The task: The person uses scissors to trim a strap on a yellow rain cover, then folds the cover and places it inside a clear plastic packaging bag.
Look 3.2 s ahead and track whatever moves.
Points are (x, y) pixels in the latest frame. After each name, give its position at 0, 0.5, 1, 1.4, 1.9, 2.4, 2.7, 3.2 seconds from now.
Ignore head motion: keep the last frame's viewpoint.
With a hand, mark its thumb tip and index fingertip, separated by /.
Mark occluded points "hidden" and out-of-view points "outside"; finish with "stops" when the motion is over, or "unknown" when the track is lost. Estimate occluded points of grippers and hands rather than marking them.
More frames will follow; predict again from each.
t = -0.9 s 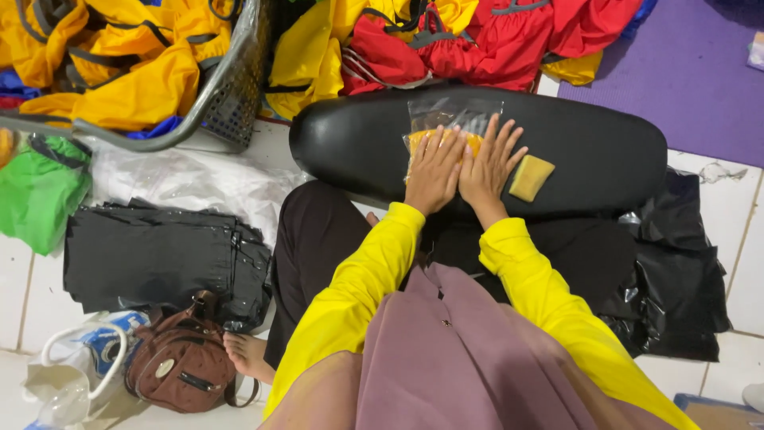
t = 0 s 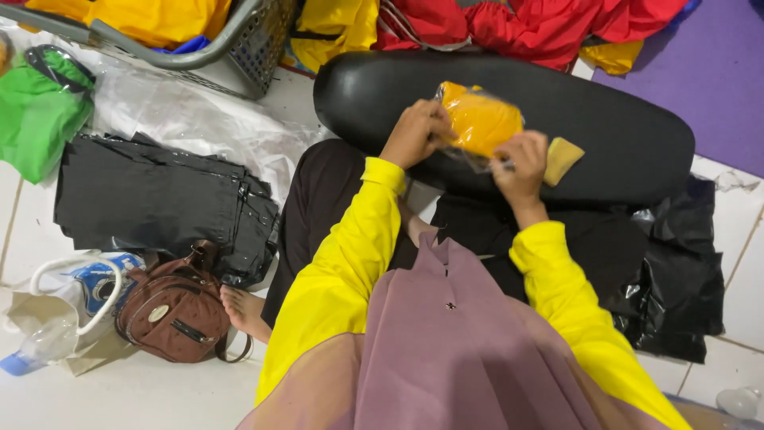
yellow rain cover in clear plastic bag: (480, 122) (476, 126) (477, 118) (463, 114) (459, 118) stops
black-handled scissors: hidden hidden hidden hidden hidden hidden (396, 124) (393, 95)
left hand: (451, 146)/(452, 137) (440, 128)/(430, 137) (445, 123)/(436, 122) (452, 124)/(442, 108) (466, 254)/(476, 243) (463, 236)/(459, 235) (405, 121)/(397, 123) (334, 141)/(317, 130)
right hand: (489, 153)/(495, 152) (493, 137)/(508, 155) (462, 155)/(459, 124) (465, 127)/(466, 95) (462, 126)/(463, 94) (462, 127)/(464, 97) stops

